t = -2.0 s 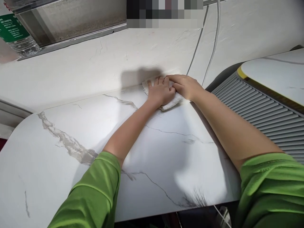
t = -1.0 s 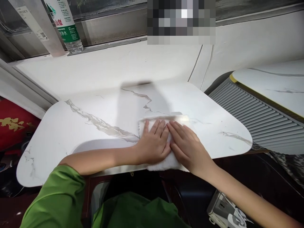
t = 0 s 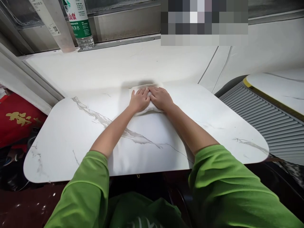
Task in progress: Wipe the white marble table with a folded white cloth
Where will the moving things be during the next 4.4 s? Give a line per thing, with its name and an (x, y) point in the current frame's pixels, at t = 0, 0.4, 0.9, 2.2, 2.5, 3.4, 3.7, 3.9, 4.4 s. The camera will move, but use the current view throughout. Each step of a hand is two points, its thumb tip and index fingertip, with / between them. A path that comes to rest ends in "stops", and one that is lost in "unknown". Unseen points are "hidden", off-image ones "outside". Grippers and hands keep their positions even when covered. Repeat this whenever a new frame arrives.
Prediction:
folded white cloth: (148, 99) (143, 131) (134, 124) (115, 148) (110, 121) (106, 116) (93, 146) (88, 152) (89, 108)
left hand: (148, 96)/(149, 90) (143, 128)/(145, 117) (133, 121)/(135, 111) (112, 148)/(116, 133) (106, 120)/(110, 113) (103, 113)/(107, 106) (90, 144)/(96, 131) (84, 150)/(91, 136) (87, 104)/(92, 99)
right hand: (151, 95)/(146, 89) (147, 126)/(142, 115) (136, 118)/(131, 109) (116, 145)/(112, 130) (111, 119)/(107, 109) (106, 113)/(107, 105) (92, 145)/(93, 129) (86, 153)/(87, 135) (89, 105)/(91, 103)

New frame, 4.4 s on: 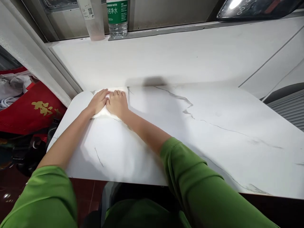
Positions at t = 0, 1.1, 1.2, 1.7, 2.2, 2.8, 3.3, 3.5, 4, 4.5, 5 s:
folded white cloth: (108, 103) (83, 146) (76, 150) (78, 124) (96, 101) (114, 138) (124, 109) (127, 98) (137, 109) (161, 152) (160, 102)
left hand: (107, 98)/(112, 93) (80, 142)/(86, 128) (70, 147)/(77, 133) (75, 121)/(80, 113) (95, 97)/(98, 92) (112, 137)/(113, 123) (121, 106)/(123, 98) (126, 92)/(128, 88) (135, 104)/(137, 97) (163, 149)/(163, 130) (160, 97)/(159, 89)
right hand: (110, 99)/(111, 97) (81, 145)/(85, 128) (71, 151)/(77, 132) (74, 124)/(80, 112) (97, 98)/(97, 93) (113, 140)/(111, 125) (124, 107)/(120, 99) (130, 94)/(124, 90) (139, 106)/(136, 97) (167, 152)/(157, 132) (164, 94)/(155, 91)

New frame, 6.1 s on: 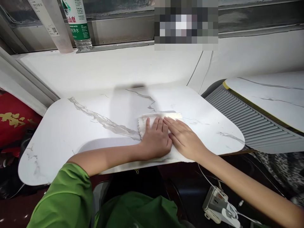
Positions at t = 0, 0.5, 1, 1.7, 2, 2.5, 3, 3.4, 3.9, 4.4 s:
folded white cloth: (164, 136) (153, 100) (163, 116) (194, 115) (180, 98) (179, 107) (173, 135) (152, 103) (149, 103) (149, 143)
left hand: (169, 136)/(165, 123) (155, 96)/(155, 91) (166, 113)/(161, 104) (200, 114)/(193, 104) (183, 96)/(181, 89) (182, 105)/(179, 97) (178, 136)/(174, 122) (153, 100)/(152, 94) (150, 99)/(149, 93) (152, 143)/(150, 127)
right hand: (170, 133)/(161, 120) (157, 95)/(152, 90) (167, 111)/(158, 103) (198, 111)/(185, 103) (184, 94)/(175, 91) (184, 103)/(175, 97) (180, 131)/(168, 118) (155, 98)/(149, 96) (153, 98)/(148, 94) (154, 139)/(148, 126)

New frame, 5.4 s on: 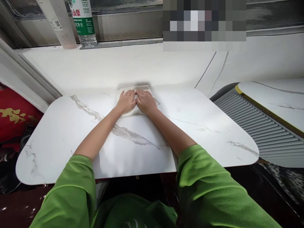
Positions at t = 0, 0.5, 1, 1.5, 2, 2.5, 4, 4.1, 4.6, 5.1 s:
folded white cloth: (135, 102) (130, 147) (115, 120) (113, 103) (100, 155) (90, 117) (62, 120) (68, 111) (75, 112) (89, 154)
left hand: (134, 99)/(136, 93) (131, 146)/(133, 132) (114, 115)/(116, 107) (111, 100)/(114, 95) (98, 154)/(103, 138) (88, 114)/(91, 107) (61, 116)/(68, 110) (68, 108)/(74, 103) (72, 112)/(78, 104) (88, 154)/(94, 135)
right hand: (138, 97)/(134, 93) (132, 145)/(131, 131) (118, 116)/(115, 107) (115, 99)/(113, 93) (99, 155)/(100, 136) (90, 115)/(91, 106) (60, 118)/(66, 107) (67, 109)/(72, 100) (75, 110)/(76, 102) (91, 154)/(88, 135)

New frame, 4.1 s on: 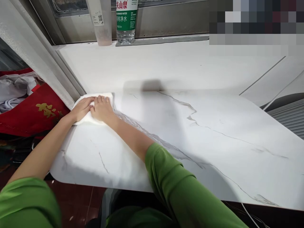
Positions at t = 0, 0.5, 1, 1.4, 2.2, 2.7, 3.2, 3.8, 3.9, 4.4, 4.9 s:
folded white cloth: (93, 109) (99, 111) (119, 159) (124, 112) (147, 132) (166, 144) (163, 102) (189, 142) (203, 157) (192, 117) (186, 102)
left hand: (94, 105)/(98, 101) (97, 110)/(102, 102) (118, 159)/(125, 139) (123, 111)/(126, 104) (146, 131)/(148, 119) (168, 142)/(166, 127) (165, 97)/(165, 92) (195, 142)/(191, 127) (210, 160)/(205, 140) (197, 114)/(195, 105) (188, 98)/(189, 92)
right hand: (93, 106)/(97, 98) (101, 109)/(101, 99) (120, 159)/(117, 138) (126, 111)/(124, 102) (150, 130)/(146, 117) (169, 137)/(162, 124) (167, 95)/(159, 93) (200, 138)/(187, 124) (213, 153)/(200, 134) (199, 112)/(188, 104) (191, 97)/(183, 92)

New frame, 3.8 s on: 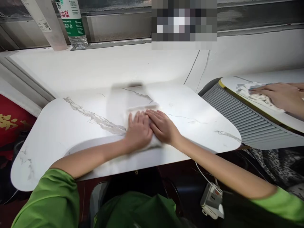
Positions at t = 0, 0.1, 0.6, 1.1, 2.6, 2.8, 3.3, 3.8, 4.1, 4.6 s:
folded white cloth: (146, 127) (155, 137) (149, 107) (145, 96) (159, 96) (159, 99) (205, 137) (200, 120) (185, 102) (176, 94)
left hand: (149, 127)/(147, 115) (159, 137)/(156, 123) (150, 105)/(150, 98) (144, 93)/(145, 88) (161, 92)/(160, 88) (161, 95)/(159, 90) (219, 140)/(206, 124) (210, 119)/(202, 109) (188, 100)/(186, 93) (178, 92)/(177, 87)
right hand: (151, 123)/(143, 114) (159, 132)/(150, 120) (151, 103)/(144, 98) (147, 92)/(141, 89) (163, 91)/(156, 88) (164, 94)/(157, 90) (213, 133)/(198, 122) (208, 115)/(195, 109) (189, 97)/(180, 94) (180, 90)/(173, 86)

